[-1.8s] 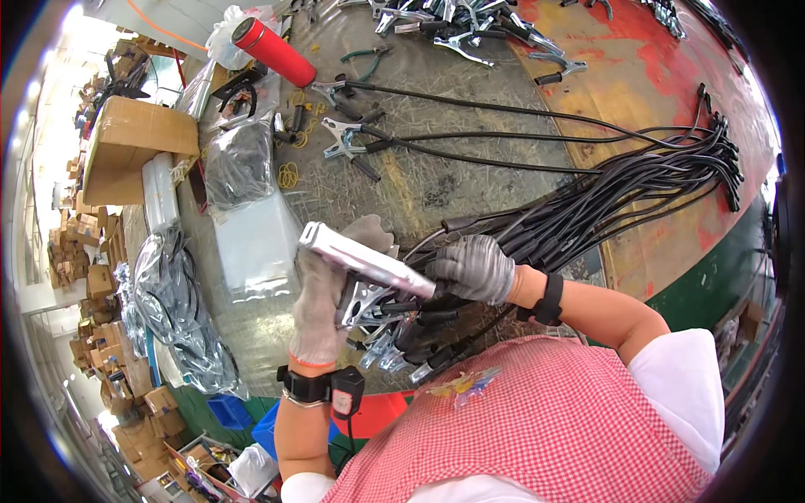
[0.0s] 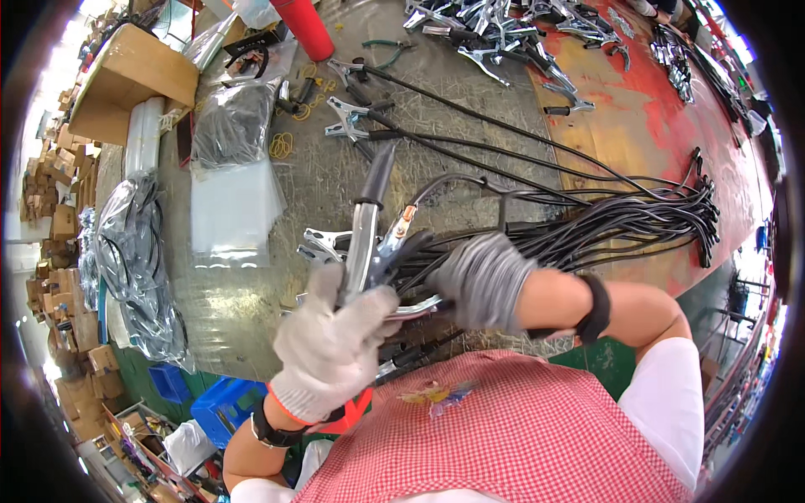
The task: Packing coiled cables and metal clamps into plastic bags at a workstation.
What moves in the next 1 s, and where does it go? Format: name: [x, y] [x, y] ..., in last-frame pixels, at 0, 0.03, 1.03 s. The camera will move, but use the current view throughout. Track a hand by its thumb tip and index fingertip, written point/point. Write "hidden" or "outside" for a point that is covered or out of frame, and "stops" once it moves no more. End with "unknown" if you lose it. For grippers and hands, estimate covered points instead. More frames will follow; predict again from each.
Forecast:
metal clamp with black cable: [367, 258] [377, 256] [320, 199]
left hand: [386, 329]/[394, 307] [387, 328]/[397, 307] [330, 187]/[326, 196]
right hand: [445, 316]/[454, 297] [442, 317]/[450, 299] [478, 204]/[480, 190]

